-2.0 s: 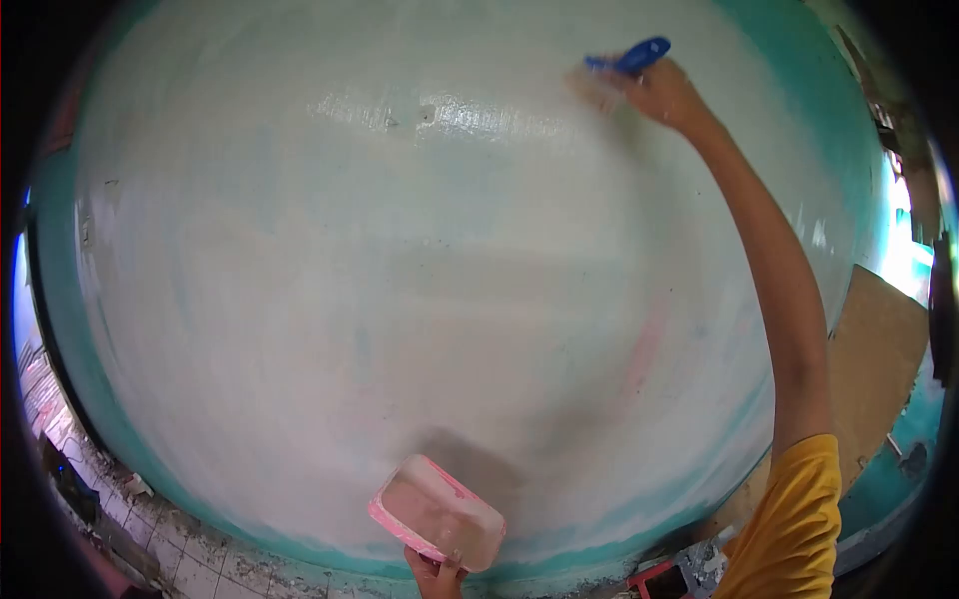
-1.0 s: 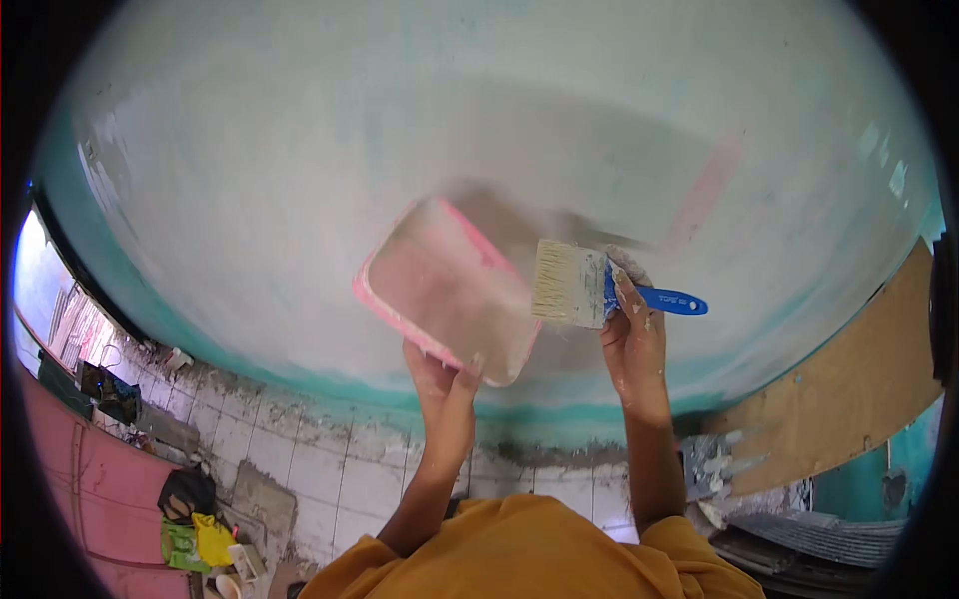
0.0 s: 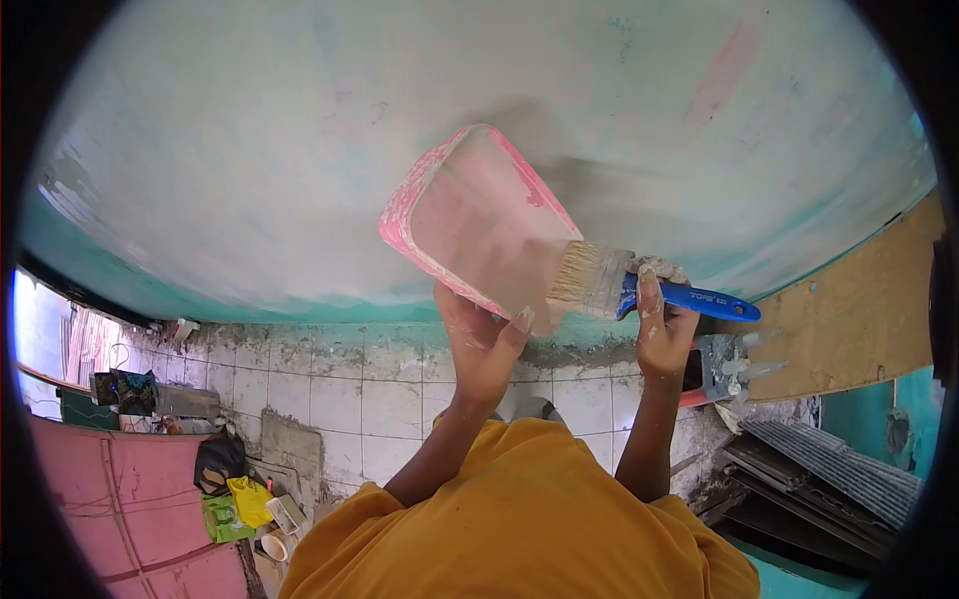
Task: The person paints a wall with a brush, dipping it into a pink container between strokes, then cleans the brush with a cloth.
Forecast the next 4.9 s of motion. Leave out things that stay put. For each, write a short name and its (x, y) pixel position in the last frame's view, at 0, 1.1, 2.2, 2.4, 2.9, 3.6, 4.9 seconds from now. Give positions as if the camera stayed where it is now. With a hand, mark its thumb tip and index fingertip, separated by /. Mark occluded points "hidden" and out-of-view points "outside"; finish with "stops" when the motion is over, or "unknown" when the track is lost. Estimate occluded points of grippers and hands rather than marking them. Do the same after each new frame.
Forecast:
pink plastic paint container: (479, 228) (621, 197) (567, 184) (556, 179) (547, 170) (555, 158) (519, 192)
blue-handled paintbrush: (637, 289) (734, 159) hidden hidden hidden hidden hidden
left hand: (524, 316)/(467, 254) (645, 252)/(597, 220) (582, 237)/(545, 214) (568, 234)/(533, 206) (564, 220)/(529, 193) (572, 207)/(543, 185) (522, 242)/(495, 212)
right hand: (635, 278)/(634, 273) (735, 153)/(737, 137) unknown

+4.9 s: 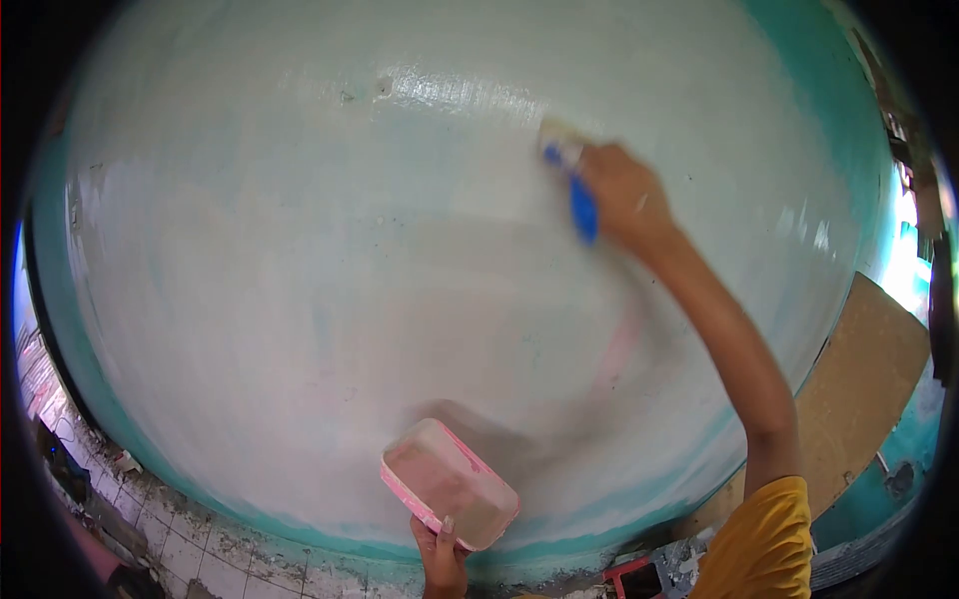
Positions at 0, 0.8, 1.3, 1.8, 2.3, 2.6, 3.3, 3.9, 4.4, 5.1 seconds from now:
pink plastic paint container: (450, 485) (420, 522) (417, 543) (412, 538) (421, 522) (435, 525) (468, 535) (506, 513) (550, 504) (587, 500)
blue-handled paintbrush: (566, 168) (539, 158) (561, 225) (497, 439) (549, 515) (540, 562) (538, 567) (596, 530) (636, 488) (650, 457)
left hand: (450, 521)/(433, 496) (424, 559)/(405, 534) (419, 579)/(401, 555) (416, 575)/(398, 550) (438, 565)/(401, 536) (461, 577)/(421, 536) (505, 594)/(447, 550) (543, 558)/(488, 530) (581, 534)/(534, 520) (609, 528)/(571, 517)
right hand: (582, 188)/(571, 165) (561, 176)/(556, 159) (557, 237)/(568, 235) (510, 450)/(497, 432) (553, 512)/(552, 491) (536, 567)/(544, 546) (526, 570)/(534, 558) (593, 522)/(595, 524) (633, 481)/(633, 489) (663, 454)/(652, 447)

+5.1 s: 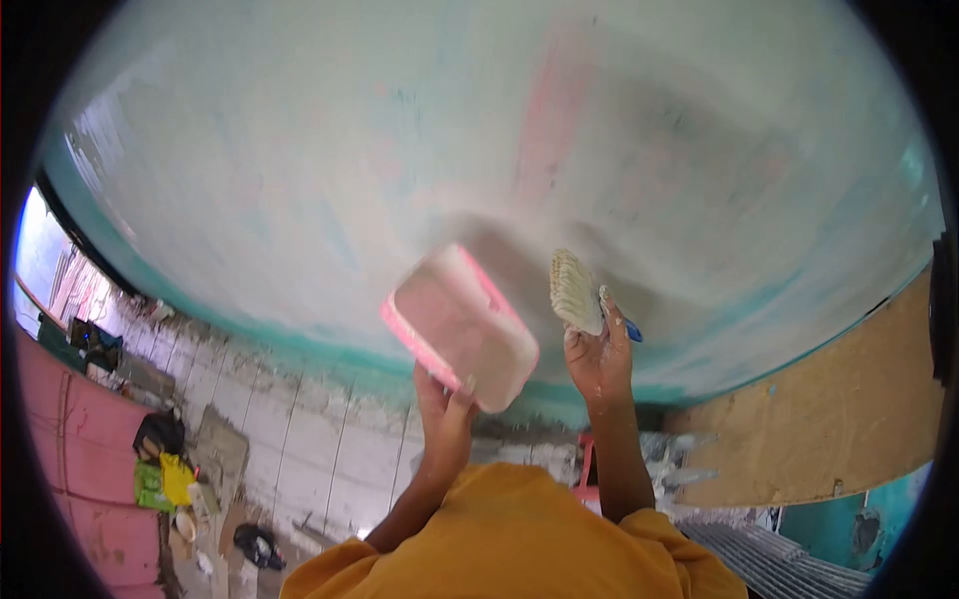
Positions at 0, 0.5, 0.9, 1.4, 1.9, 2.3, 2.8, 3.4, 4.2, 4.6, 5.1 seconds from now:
pink plastic paint container: (460, 328) (455, 326) (417, 300) (423, 301) (407, 325) (397, 344) (392, 353) (394, 348) (401, 348) (400, 345) (393, 348)
blue-handled paintbrush: (592, 302) hidden hidden hidden hidden hidden hidden (550, 65) (486, 197) outside (482, 138)
left hand: (469, 380)/(441, 346) (461, 391)/(440, 340) (416, 360)/(401, 321) (423, 360)/(404, 321) (406, 378)/(395, 334) (390, 405)/(394, 353) (383, 407)/(389, 362) (387, 395)/(396, 360) (409, 397)/(382, 363) (406, 393)/(383, 360) (401, 394)/(379, 364)

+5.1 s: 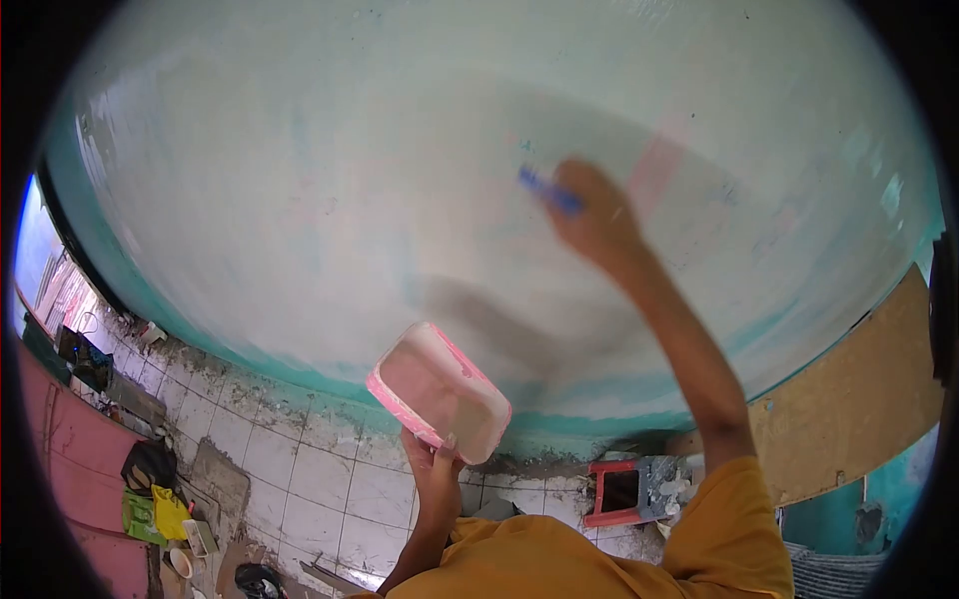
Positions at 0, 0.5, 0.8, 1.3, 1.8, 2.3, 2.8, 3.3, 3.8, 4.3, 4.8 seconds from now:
pink plastic paint container: (439, 392) (434, 393) (429, 390) (459, 377) (550, 395) (615, 415) (654, 428) (656, 420) (636, 397) (618, 381) (622, 370)
blue-handled paintbrush: (542, 186) (496, 284) (511, 314) (570, 423) (608, 455) (688, 460) (716, 449) (727, 427) (789, 325) hidden (854, 63)
left hand: (452, 439)/(421, 409) (450, 437)/(418, 410) (447, 432)/(413, 408) (480, 429)/(439, 394) (563, 461)/(524, 405) (627, 469)/(591, 428) (665, 472)/(628, 442) (663, 458)/(632, 432) (635, 433)/(606, 397) (623, 413)/(601, 388) (625, 397)/(605, 375)
right hand: (549, 194)/(557, 186) (507, 290)/(503, 276) (499, 321)/(502, 299) (571, 424)/(570, 411) (593, 451)/(597, 443) (690, 449)/(683, 452) (713, 442)/(710, 441) (732, 417)/(724, 425) (791, 314)/(793, 319) unknown

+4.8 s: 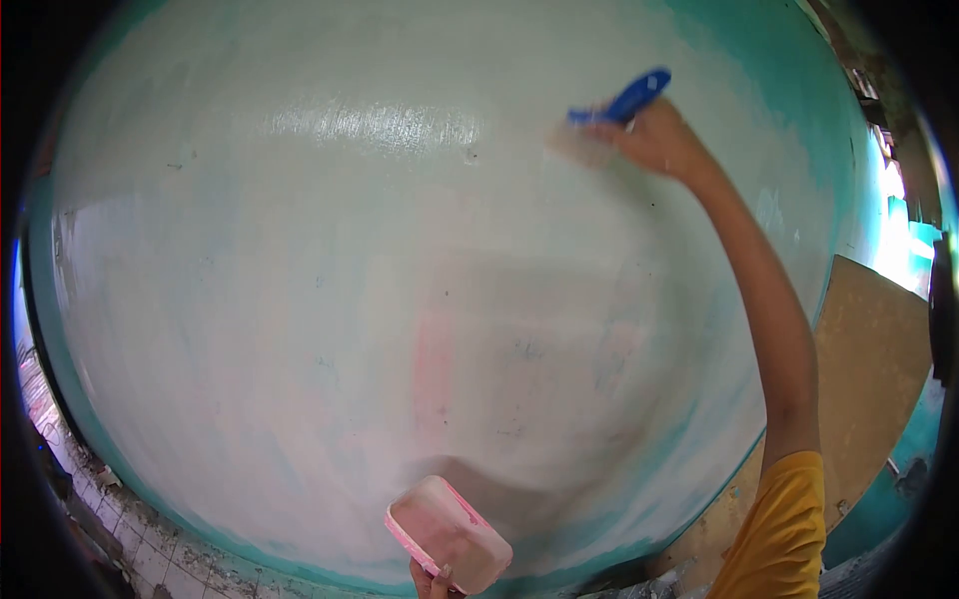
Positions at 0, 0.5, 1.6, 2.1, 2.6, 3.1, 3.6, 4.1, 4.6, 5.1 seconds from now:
pink plastic paint container: (448, 535) (442, 538) (426, 547) (427, 547) (428, 548) (411, 542) (424, 536) (462, 546) (534, 549) (593, 551)
blue-handled paintbrush: (599, 118) (538, 313) (575, 233) (500, 485) (533, 385) (501, 505) (529, 564) (574, 553) (624, 550) (656, 537)
left hand: (442, 558)/(443, 541) (436, 557)/(433, 542) (425, 579)/(408, 556) (426, 577)/(408, 556) (428, 576)/(412, 556) (422, 573)/(395, 558) (454, 575)/(408, 554) (508, 589)/(444, 568) (583, 580)/(522, 573) (642, 569)/(588, 574)
right hand: (590, 125)/(597, 118) (547, 305)/(539, 293) (564, 245)/(568, 227) (508, 494)/(491, 473) (538, 395)/(531, 377) (501, 510)/(499, 493) (526, 554)/(524, 544) (571, 543)/(568, 541) (612, 548)/(612, 545) (648, 534)/(643, 534)

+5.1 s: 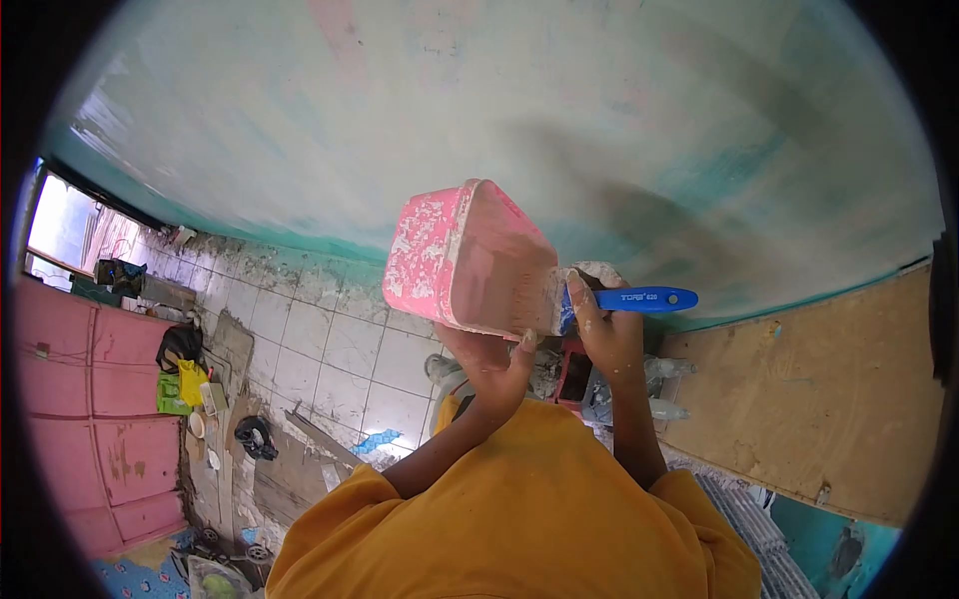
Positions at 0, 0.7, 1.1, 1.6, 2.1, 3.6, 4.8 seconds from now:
pink plastic paint container: (470, 262) (523, 227) (488, 184) (463, 187) (478, 195) (470, 254) (401, 203)
blue-handled paintbrush: (584, 299) (626, 284) (649, 239) hidden hidden hidden hidden
left hand: (530, 336)/(448, 295) (563, 300)/(498, 248) (516, 258)/(454, 206) (477, 257)/(439, 208) (504, 265)/(450, 215) (494, 313)/(447, 271) (402, 258)/(386, 221)
right hand: (572, 285)/(571, 282) (619, 265)/(621, 268) (645, 217)/(644, 229) unknown

